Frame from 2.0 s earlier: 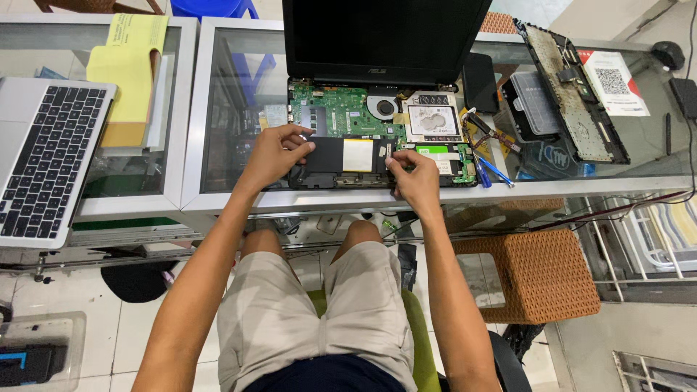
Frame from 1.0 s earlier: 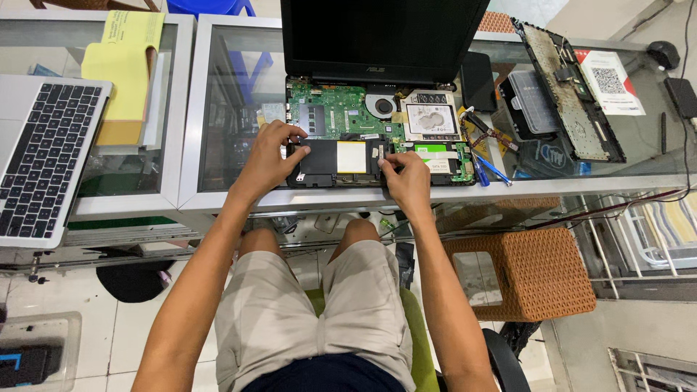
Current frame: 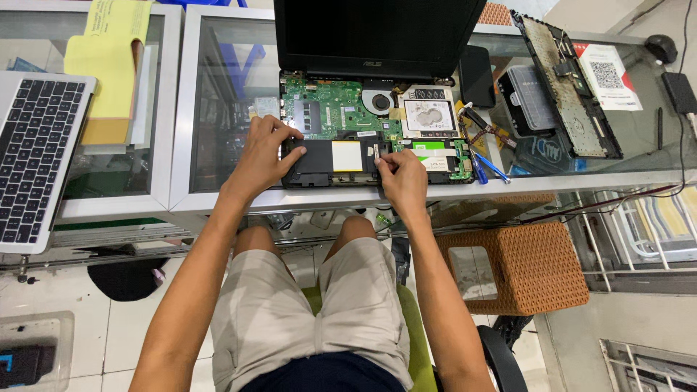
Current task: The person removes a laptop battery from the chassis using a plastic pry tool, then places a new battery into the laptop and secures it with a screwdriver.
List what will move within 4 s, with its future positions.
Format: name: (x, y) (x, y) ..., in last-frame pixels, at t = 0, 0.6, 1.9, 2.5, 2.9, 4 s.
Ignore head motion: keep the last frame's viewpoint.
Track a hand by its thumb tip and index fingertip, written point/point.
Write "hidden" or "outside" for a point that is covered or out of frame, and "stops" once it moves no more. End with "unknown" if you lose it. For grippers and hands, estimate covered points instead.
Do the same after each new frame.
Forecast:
left hand: (301, 152)/(300, 141) (356, 188)/(353, 153) (341, 187)/(326, 144) (331, 185)/(310, 152) (328, 185)/(321, 149) (346, 167)/(341, 149)
right hand: (378, 162)/(381, 160) (369, 172)/(375, 160) (336, 170)/(342, 144) (326, 167)/(333, 143) (326, 167)/(333, 143) (508, 168)/(513, 169)

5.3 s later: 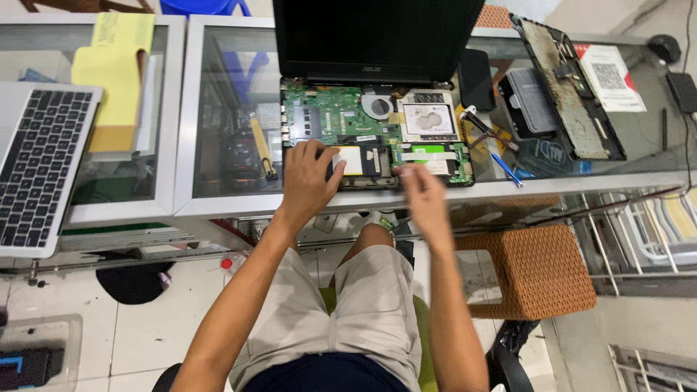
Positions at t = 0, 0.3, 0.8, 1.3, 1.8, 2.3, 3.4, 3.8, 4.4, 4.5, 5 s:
long screwdriver with dark blue handle: (401, 172) (344, 151) (345, 156) (345, 158) (345, 157) (343, 162) (334, 158) (346, 161) (365, 191) (367, 192) (389, 191)
left hand: (342, 162)/(339, 151) (333, 147)/(336, 136) (337, 150)/(338, 140) (331, 149)/(336, 141) (335, 150)/(338, 140) (340, 153)/(331, 145) (328, 144)/(328, 146) (332, 144)/(334, 150) (325, 139)/(332, 140) (327, 141)/(333, 140) (346, 155)/(348, 155)
right hand: (405, 171)/(394, 171) (368, 173)/(352, 173) (360, 183)/(354, 180) (358, 186)/(359, 183) (355, 187)/(360, 184) (347, 186)/(354, 184) (338, 180)/(341, 180) (347, 181)/(348, 181) (377, 214)/(380, 211) (377, 216)/(382, 212) (411, 211)/(411, 204)

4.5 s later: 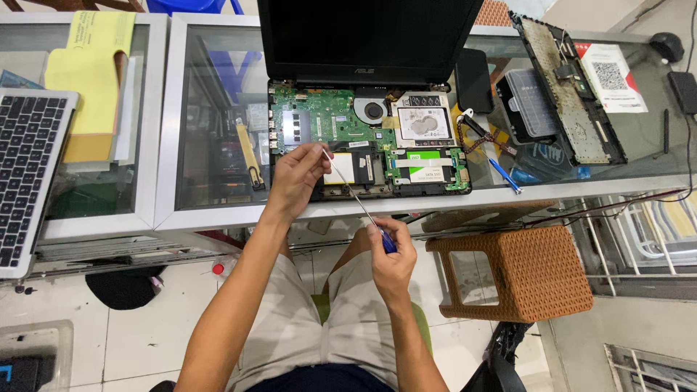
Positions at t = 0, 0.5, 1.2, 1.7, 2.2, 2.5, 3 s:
long screwdriver with dark blue handle: (360, 203) (384, 203) (404, 197) (465, 187) (445, 174) (437, 172) (421, 159)
left hand: (318, 148)/(325, 147) (338, 164)/(341, 163) (350, 155)/(362, 157) (379, 185)/(370, 155) (377, 182)/(370, 156) (377, 183)/(370, 158) (381, 188)/(369, 156)
right hand: (371, 227)/(376, 223) (407, 222)/(407, 214) (436, 222)/(432, 218) (496, 204)/(496, 203) (460, 174)/(460, 173) (457, 173)/(457, 170) (431, 155)/(430, 154)

